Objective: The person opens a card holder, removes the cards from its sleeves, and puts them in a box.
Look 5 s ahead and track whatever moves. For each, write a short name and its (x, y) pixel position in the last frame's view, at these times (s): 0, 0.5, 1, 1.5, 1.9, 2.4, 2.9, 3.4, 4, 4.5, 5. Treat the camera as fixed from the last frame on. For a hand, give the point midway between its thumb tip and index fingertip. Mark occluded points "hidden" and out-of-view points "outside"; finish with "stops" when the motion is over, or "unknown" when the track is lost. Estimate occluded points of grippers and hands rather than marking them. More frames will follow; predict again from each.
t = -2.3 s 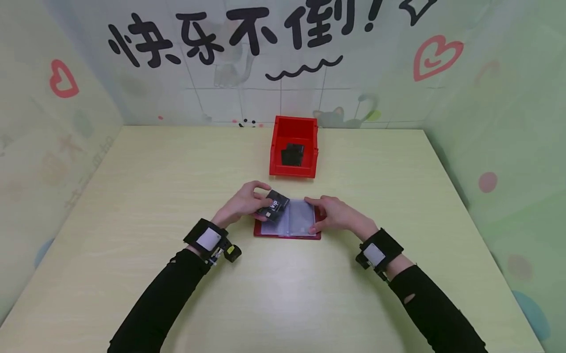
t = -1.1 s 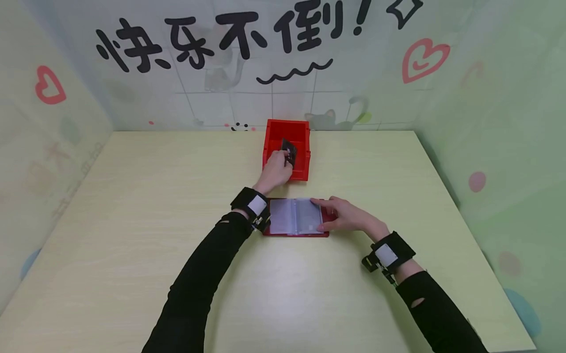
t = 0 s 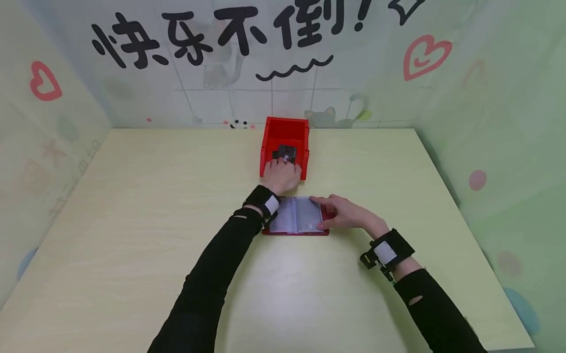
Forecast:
left hand: (290, 169) (294, 181) (302, 214) (300, 211) (296, 205) (284, 200) (288, 208) (293, 203) stops

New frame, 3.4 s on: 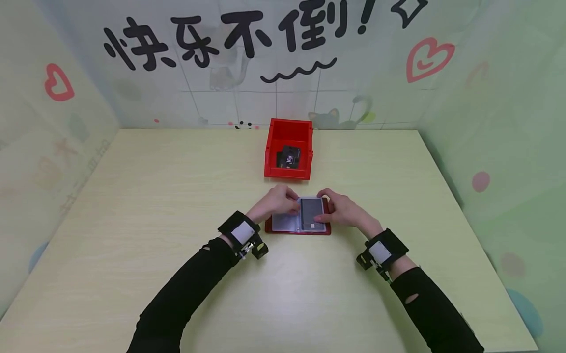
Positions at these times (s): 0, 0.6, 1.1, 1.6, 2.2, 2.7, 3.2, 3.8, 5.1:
black card: (311, 214) (311, 214) (311, 214) (311, 214) (311, 214) (299, 212) (285, 204) (279, 184) (288, 150)
left hand: (296, 203) (296, 204) (296, 204) (296, 206) (300, 209) (289, 204) (280, 190) (275, 173) (283, 150)

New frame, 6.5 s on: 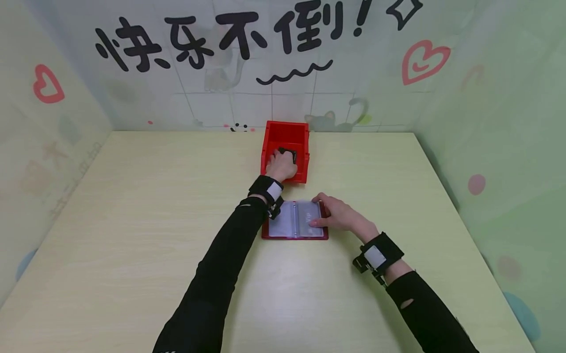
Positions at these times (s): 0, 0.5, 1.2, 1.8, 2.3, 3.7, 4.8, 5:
left hand: (288, 162) (289, 168) (294, 162) (295, 203) (291, 218) (287, 209) (276, 206) (279, 207)

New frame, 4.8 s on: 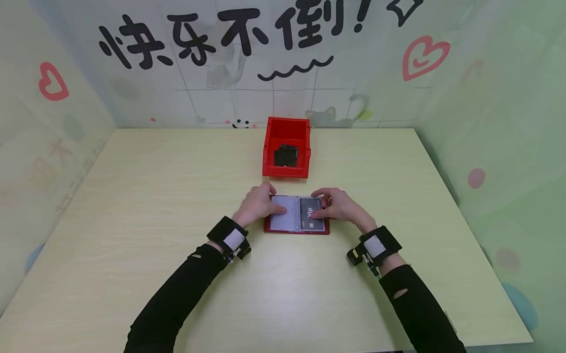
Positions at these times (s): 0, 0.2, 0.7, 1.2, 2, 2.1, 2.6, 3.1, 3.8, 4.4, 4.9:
left hand: (278, 200) (280, 202) (295, 202) (295, 203) (293, 204) (293, 204) (293, 203) (294, 204) (295, 207) (292, 206) (286, 205)

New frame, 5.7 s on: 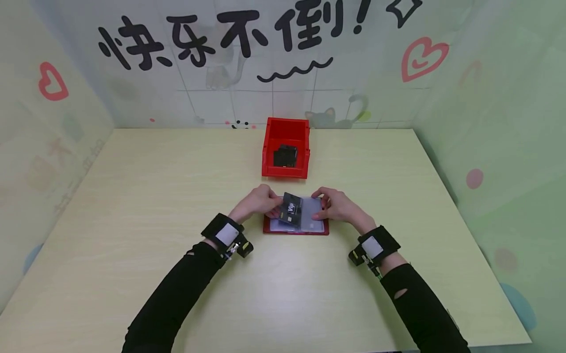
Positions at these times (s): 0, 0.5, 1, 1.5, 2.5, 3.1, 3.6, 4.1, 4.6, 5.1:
black VIP card: (291, 210) (290, 209) (282, 204) (279, 185) (285, 160) (289, 153) stops
left hand: (279, 203) (287, 203) (277, 198) (273, 178) (278, 156) (283, 150) (286, 156) (289, 160) stops

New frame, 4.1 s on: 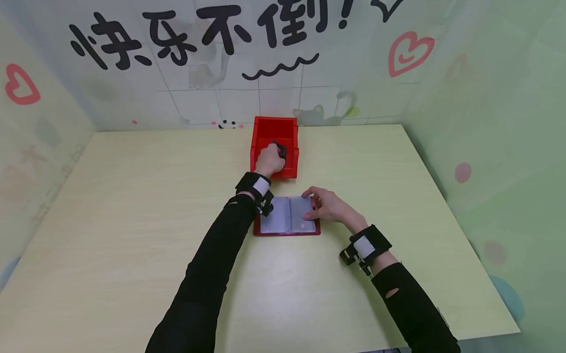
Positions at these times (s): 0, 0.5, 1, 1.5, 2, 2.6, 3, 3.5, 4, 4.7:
left hand: (279, 159) (279, 162) (280, 163) (278, 157) (287, 201) (289, 208) (289, 204) (291, 198) (283, 201) (277, 199)

